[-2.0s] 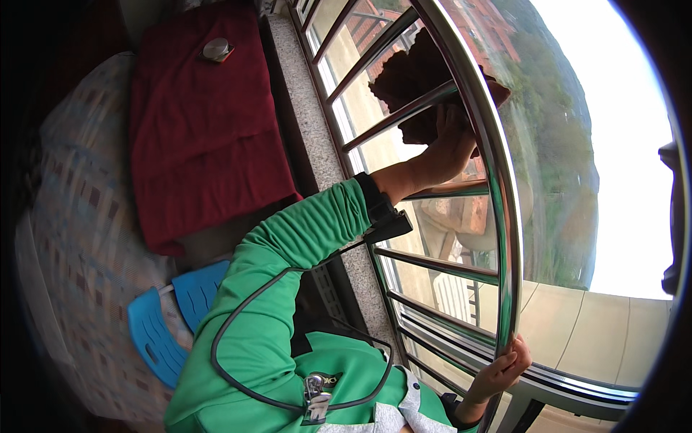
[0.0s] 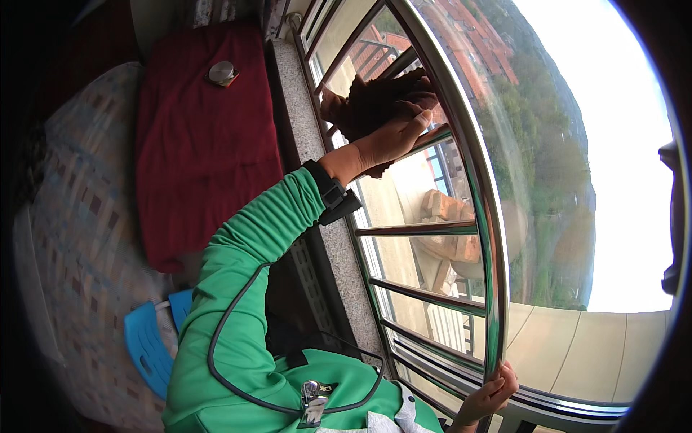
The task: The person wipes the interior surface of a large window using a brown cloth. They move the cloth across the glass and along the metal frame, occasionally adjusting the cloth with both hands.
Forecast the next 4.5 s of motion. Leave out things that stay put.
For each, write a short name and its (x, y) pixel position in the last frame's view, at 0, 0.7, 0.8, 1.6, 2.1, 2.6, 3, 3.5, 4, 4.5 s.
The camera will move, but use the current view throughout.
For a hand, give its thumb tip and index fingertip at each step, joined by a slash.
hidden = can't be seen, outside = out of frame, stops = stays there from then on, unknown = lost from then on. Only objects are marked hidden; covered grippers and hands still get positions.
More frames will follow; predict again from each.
brown cloth: (381, 106) (354, 129) (352, 142) (381, 99) (402, 118) (388, 144) (350, 65) (345, 91) (280, 37) (264, 146)
left hand: (419, 115)/(441, 126) (371, 109)/(393, 118) (372, 129)/(373, 154) (412, 120)/(414, 115) (424, 73)/(430, 88) (390, 131)/(398, 138) (341, 27)/(355, 32) (341, 76)/(349, 83) outside (272, 152)/(275, 144)

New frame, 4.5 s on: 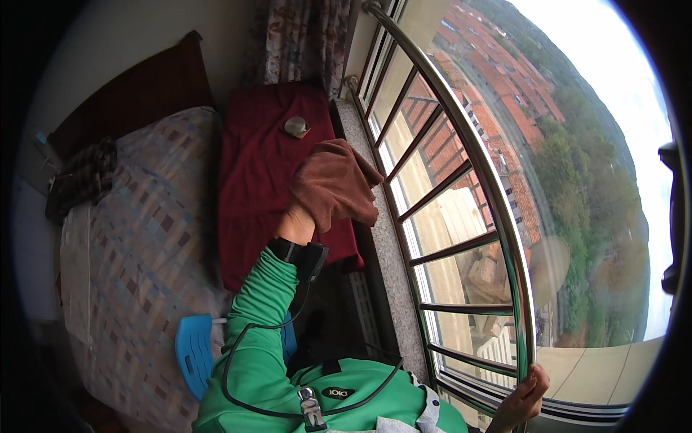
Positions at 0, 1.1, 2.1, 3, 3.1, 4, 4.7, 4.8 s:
brown cloth: (335, 184) (411, 121) (401, 150) (392, 170) (390, 157) (404, 172) (393, 121) (392, 135)
left hand: (341, 189)/(343, 183) (417, 141)/(429, 114) (396, 161)/(407, 146) (390, 178)/(389, 179) (392, 169)/(391, 167) (413, 173)/(415, 175) (422, 131)/(424, 129) (416, 143)/(418, 144)
right hand: (536, 375)/(537, 366) (535, 383)/(535, 374) (537, 383)/(534, 378) stops

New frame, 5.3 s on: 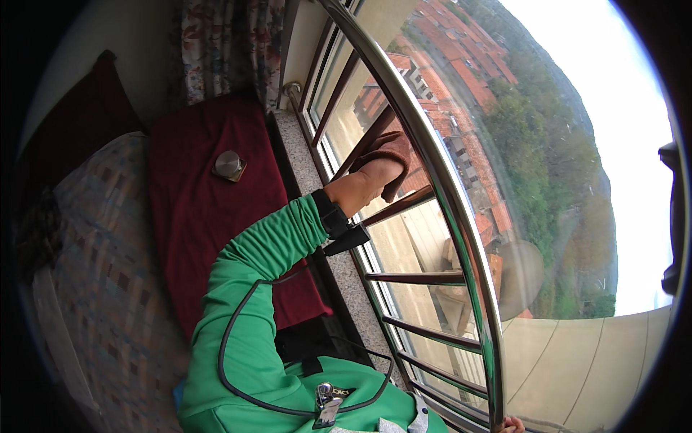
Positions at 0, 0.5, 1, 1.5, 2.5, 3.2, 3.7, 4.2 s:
brown cloth: (389, 155) (364, 167) (328, 185) (360, 108) (351, 128) (357, 151) (361, 144) (295, 89)
left hand: (400, 157)/(402, 157) (382, 193)/(382, 175) (361, 167)/(354, 175) (373, 101)/(376, 89) (347, 136)/(350, 128) (367, 156)/(366, 144) (363, 149)/(366, 142) (316, 91)/(316, 86)
right hand: (517, 425)/(512, 416) (518, 425)/(514, 416) (514, 426)/(509, 419) (512, 426)/(510, 420) (511, 430)/(510, 424) (511, 418)/(509, 413) (512, 411)/(510, 406) (509, 410)/(507, 405)

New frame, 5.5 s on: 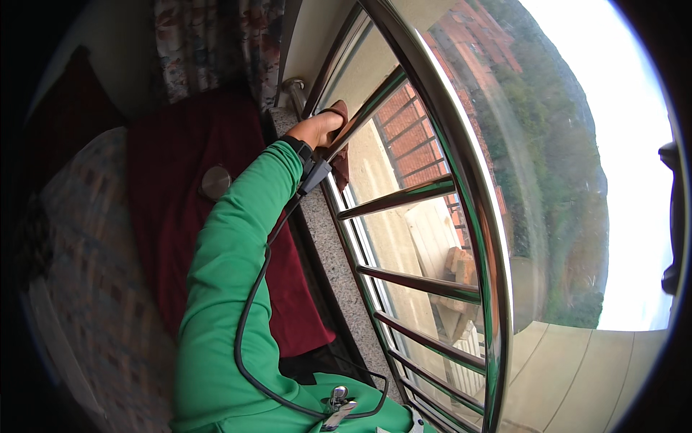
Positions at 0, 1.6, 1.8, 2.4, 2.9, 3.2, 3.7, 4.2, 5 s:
brown cloth: (338, 135) (344, 159) (346, 150) (357, 125) (383, 136) (370, 159) (378, 145) (355, 172) (376, 157)
left hand: (353, 115)/(356, 127) (361, 158)/(363, 151) (359, 133)/(365, 126) (372, 132)/(366, 97) (397, 132)/(399, 121) (403, 151)/(390, 154) (380, 158)/(374, 141) (349, 204)/(344, 199) (380, 193)/(424, 107)

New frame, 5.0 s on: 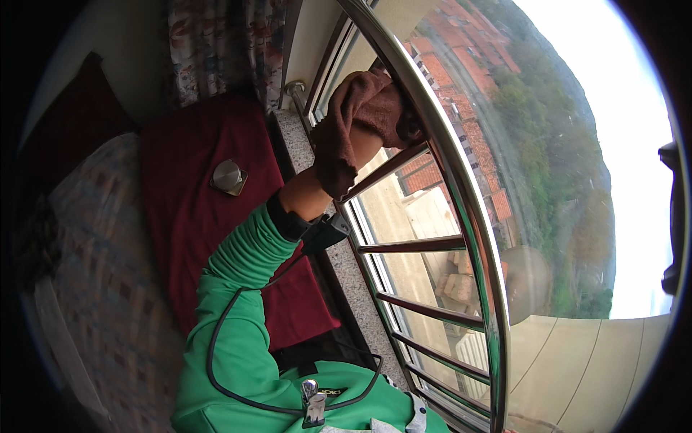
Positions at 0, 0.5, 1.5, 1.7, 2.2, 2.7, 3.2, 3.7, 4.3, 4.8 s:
brown cloth: (357, 121) (390, 204) (409, 141) (386, 149) (389, 181) (363, 187) (361, 267) (381, 216) (387, 183) (410, 236)
left hand: (361, 146)/(392, 83) (427, 212)/(434, 198) (424, 179)/(421, 169) (434, 188)/(423, 155) (401, 199)/(398, 189) (380, 221)/(372, 209) (384, 288)/(382, 269) (393, 226)/(392, 216) (422, 224)/(415, 217) (423, 246)/(426, 232)

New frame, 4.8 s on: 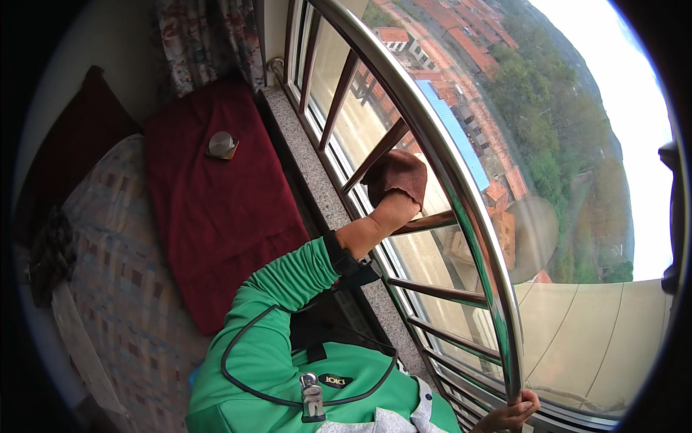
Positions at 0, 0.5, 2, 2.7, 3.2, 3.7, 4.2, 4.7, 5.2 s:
brown cloth: (396, 178) (385, 156) (410, 131) (387, 216) (444, 244) (405, 215) (363, 195) (400, 258) (449, 277)
left hand: (411, 186)/(412, 172) (391, 162)/(397, 154) (445, 186)/(436, 184) (406, 208)/(404, 205) (454, 207)/(459, 203) (411, 228)/(406, 224) (377, 184)/(374, 207) (411, 264)/(411, 262) (443, 242)/(449, 240)

